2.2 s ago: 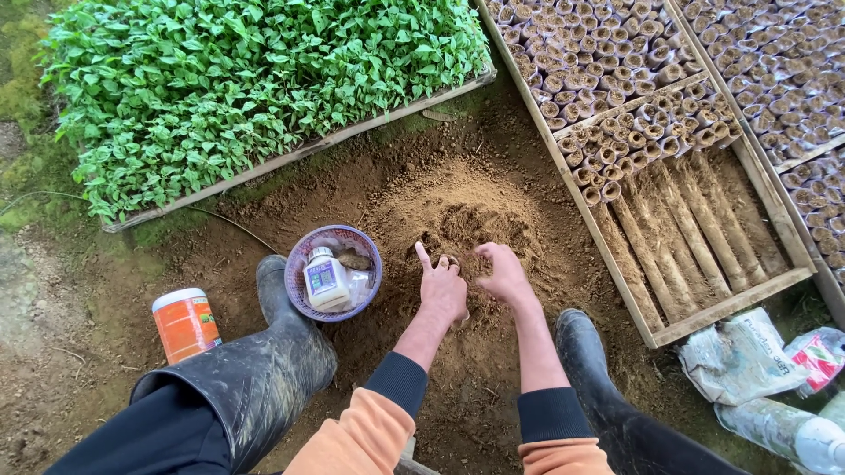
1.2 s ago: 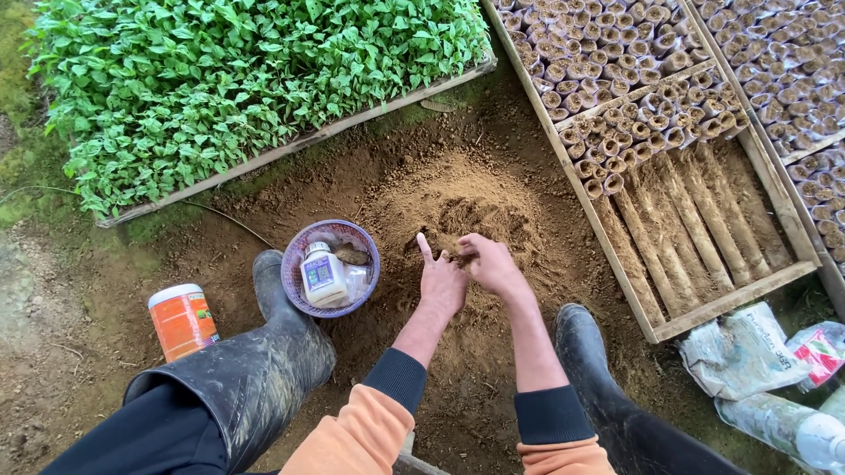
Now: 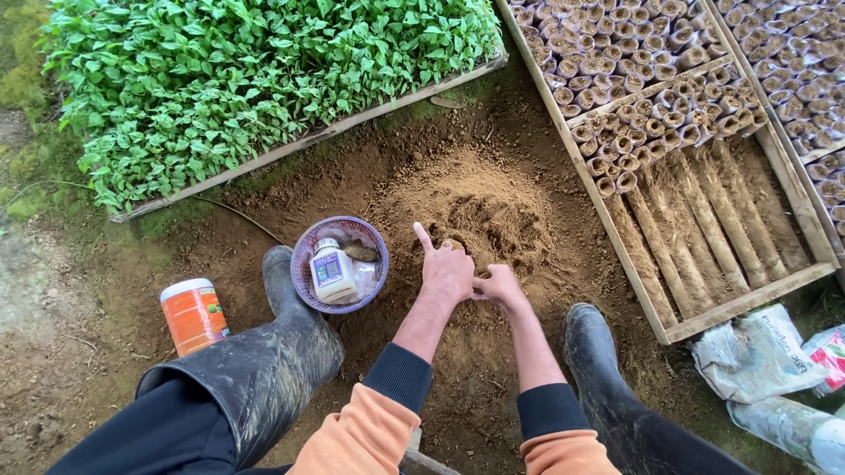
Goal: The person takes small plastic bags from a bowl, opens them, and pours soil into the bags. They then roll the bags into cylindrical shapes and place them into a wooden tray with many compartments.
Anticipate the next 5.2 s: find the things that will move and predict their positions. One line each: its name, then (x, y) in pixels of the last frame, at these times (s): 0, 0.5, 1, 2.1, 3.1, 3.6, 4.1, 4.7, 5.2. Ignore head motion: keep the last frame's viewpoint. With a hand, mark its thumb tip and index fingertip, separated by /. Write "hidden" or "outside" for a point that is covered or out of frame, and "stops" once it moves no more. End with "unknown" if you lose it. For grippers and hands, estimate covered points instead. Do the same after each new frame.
small soil-filled plastic bag: (450, 249) (465, 253) hidden (463, 256) (478, 265) (480, 260) (477, 255) (480, 263) (482, 263)
left hand: (465, 287)/(457, 272) (468, 280)/(474, 256) (473, 263)/(481, 259) (455, 239)/(471, 246) (477, 238)/(485, 249) (481, 240)/(493, 247) (476, 241)/(488, 247) (479, 247)/(486, 256) (481, 249)/(485, 261)
right hand: (469, 280)/(483, 275) (487, 267)/(472, 246) (479, 267)/(475, 266) (494, 299)/(513, 277) (474, 260)/(479, 244) (486, 267)/(479, 247) (478, 268)/(477, 250) (488, 262)/(486, 259) (494, 256)/(491, 253)

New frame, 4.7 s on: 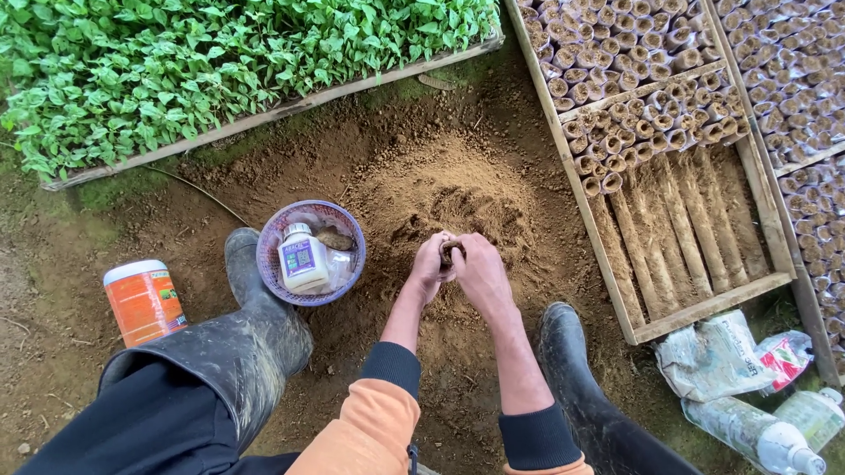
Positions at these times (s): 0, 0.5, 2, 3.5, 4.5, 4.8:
small soil-filled plastic bag: (449, 252) (452, 252) (443, 243) (425, 247) (443, 243) (443, 243)
left hand: (450, 235)/(456, 245) (451, 237)/(455, 251) (438, 220)/(453, 235) (424, 228)/(434, 237) (444, 225)/(457, 234) (443, 224)/(457, 233)
right hand: (458, 252)/(455, 248) (466, 247)/(462, 243) (440, 258)/(447, 253) (451, 274)/(447, 247) (437, 261)/(443, 237) (432, 270)/(438, 238)

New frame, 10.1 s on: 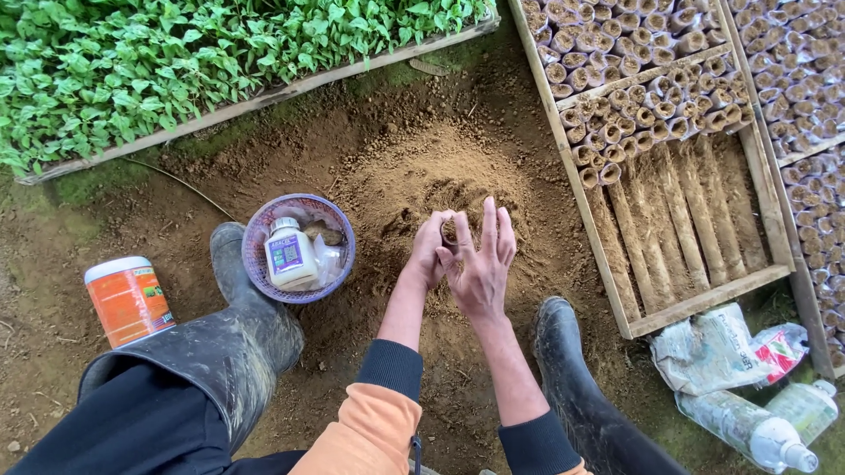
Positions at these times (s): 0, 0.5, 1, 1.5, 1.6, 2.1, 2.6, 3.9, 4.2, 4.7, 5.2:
small soil-filled plastic bag: (449, 232) (453, 233) (447, 228) (445, 232) (445, 231) (451, 234) (449, 228) (612, 235) (644, 172) (617, 161) (615, 161)
left hand: (449, 214)/(460, 219) (449, 215)/(465, 222) (443, 211)/(458, 219) (447, 215)/(462, 222) (445, 215)/(461, 223) (442, 215)/(458, 222) (447, 210)/(461, 213) (475, 363)/(474, 309) stops
right hand: (440, 248)/(458, 210) (438, 251)/(441, 224) (441, 252)/(450, 221) (437, 251)/(447, 225) (437, 248)/(447, 224) (435, 251)/(441, 227) (440, 248)/(454, 221) (593, 240)/(590, 233) (627, 177)/(628, 181) (611, 163)/(610, 165) (616, 162)/(621, 159)

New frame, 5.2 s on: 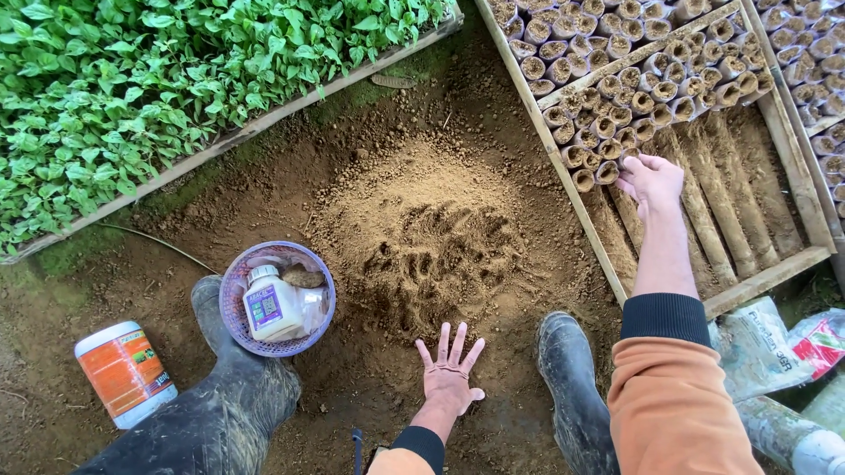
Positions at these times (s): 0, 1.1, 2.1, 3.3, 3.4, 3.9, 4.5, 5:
small clear plastic bag: hidden hidden hidden (385, 284) (400, 276) (445, 245) (438, 249) (427, 250)
left hand: (484, 394)/(479, 340) (464, 347)/(452, 307) (303, 289)/(292, 282) (369, 293)/(353, 255) (392, 288)/(375, 247) (433, 263)/(415, 224) (429, 263)/(420, 220) (437, 257)/(428, 224)
right hand: (630, 161)/(637, 156) (494, 316)/(514, 294) (435, 280)/(447, 266) (390, 300)/(388, 303) (413, 290)/(411, 294) (446, 255)/(443, 259) (450, 247)/(445, 257) (435, 253)/(430, 262)

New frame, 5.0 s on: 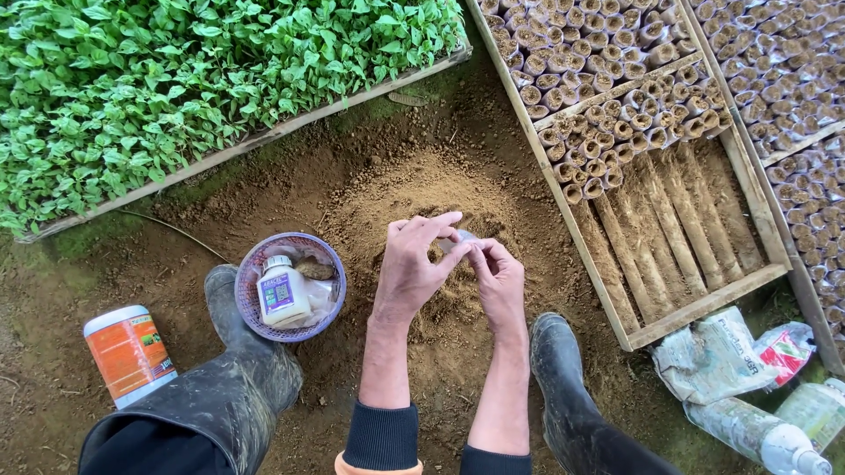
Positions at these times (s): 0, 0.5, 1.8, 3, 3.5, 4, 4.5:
small clear plastic bag: (458, 241) (457, 240) (426, 281) (414, 288) stops
left hand: (468, 247)/(462, 217) (456, 248)/(444, 210) (444, 298)/(437, 281) (429, 327)/(426, 310) (434, 322)/(428, 310) (420, 323)/(423, 311) (423, 325)/(424, 314)
right hand: (464, 245)/(460, 254) (466, 242)/(455, 242) (417, 276)/(429, 245) (456, 278)/(441, 259) (436, 317)/(450, 257) (426, 291)/(425, 269) (434, 291)/(427, 264)

